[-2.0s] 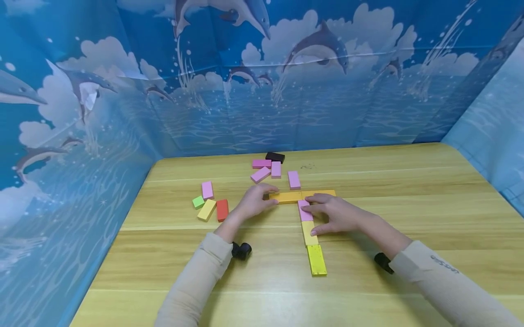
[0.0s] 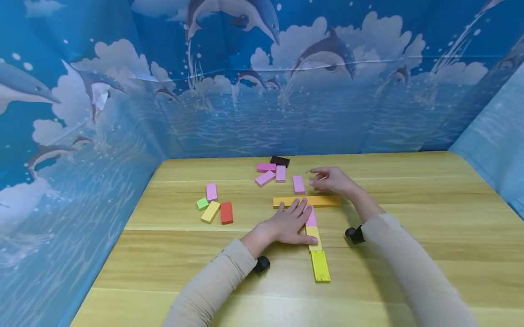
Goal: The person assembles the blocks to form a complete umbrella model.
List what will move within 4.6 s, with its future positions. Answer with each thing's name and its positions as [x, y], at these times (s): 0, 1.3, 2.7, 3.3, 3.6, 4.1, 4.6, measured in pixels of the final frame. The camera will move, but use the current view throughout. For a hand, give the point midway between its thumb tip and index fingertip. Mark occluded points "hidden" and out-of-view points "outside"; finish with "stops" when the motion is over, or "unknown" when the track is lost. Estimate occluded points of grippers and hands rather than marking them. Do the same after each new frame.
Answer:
light pink block: [299, 184] [297, 184] [334, 180] [342, 183] [344, 184] [343, 188] [342, 190]
right hand: [318, 177] [306, 183] [344, 175] [351, 179] [352, 180] [352, 185] [350, 187]

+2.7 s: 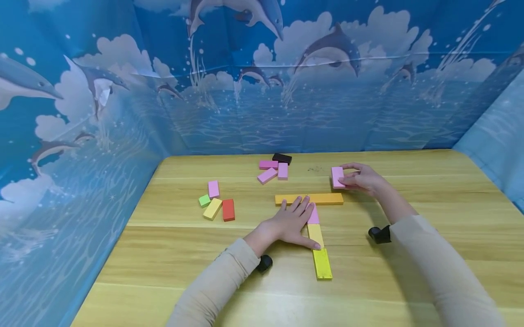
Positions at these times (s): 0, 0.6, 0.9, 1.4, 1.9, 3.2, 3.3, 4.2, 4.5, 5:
light pink block: [337, 178] [345, 181] [347, 183] [346, 187] [345, 189] stops
right hand: [347, 173] [354, 177] [356, 179] [355, 183] [353, 186] [350, 174] [347, 171] [302, 167] [296, 169] [293, 170]

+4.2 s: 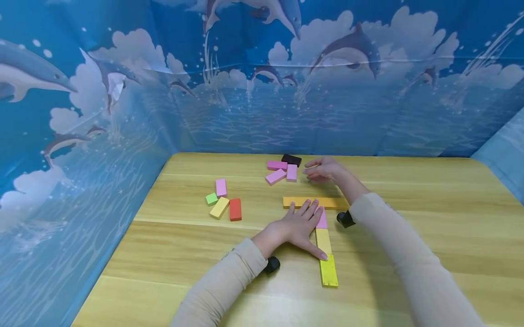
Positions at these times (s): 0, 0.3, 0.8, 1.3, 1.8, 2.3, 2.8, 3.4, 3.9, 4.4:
light pink block: [292, 173] [292, 173] [292, 172] [292, 176] [293, 177] [295, 178] [313, 173] [342, 169] [346, 173] [346, 175]
right hand: [312, 169] [306, 171] [302, 172] [301, 175] [301, 176] [304, 176] [322, 170] [352, 165] [356, 168] [356, 171]

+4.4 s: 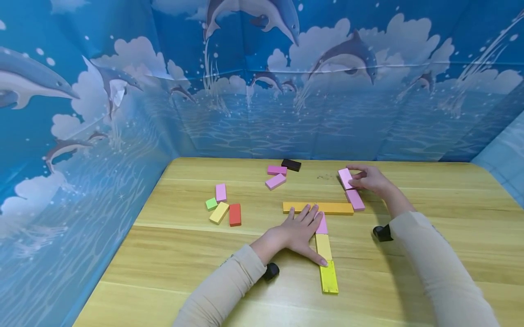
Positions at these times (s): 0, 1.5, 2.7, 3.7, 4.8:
right hand: [355, 174] [355, 179] [344, 167] [293, 172] [292, 183]

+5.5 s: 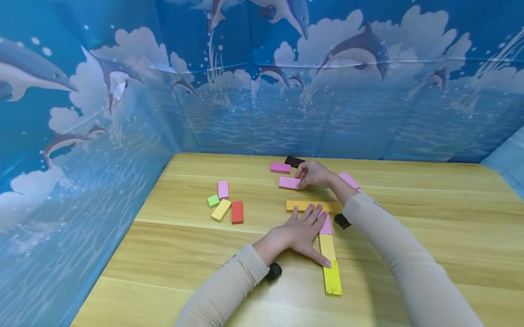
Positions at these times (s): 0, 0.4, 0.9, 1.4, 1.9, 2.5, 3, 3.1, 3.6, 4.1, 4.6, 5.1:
light pink block: [290, 183] [298, 181] [318, 170] [331, 169] stops
right hand: [305, 183] [311, 180] [333, 170] [344, 167] [347, 164] [345, 165] [345, 167] [345, 168] [346, 168] [349, 165] [355, 159] [350, 174]

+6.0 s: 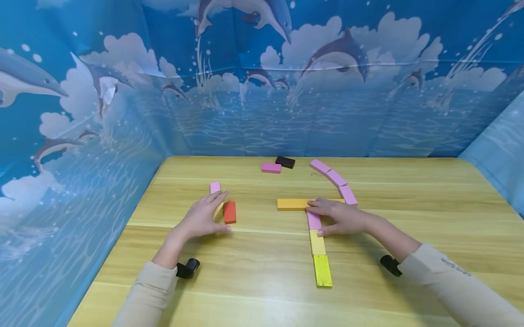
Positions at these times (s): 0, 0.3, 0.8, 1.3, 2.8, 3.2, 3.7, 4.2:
red block: [230, 213] [230, 213] [230, 213] [233, 207] [249, 196] [259, 197] [266, 199] [272, 198]
left hand: [239, 210] [238, 210] [240, 213] [244, 209] [259, 196] [268, 197] [277, 198] [281, 196]

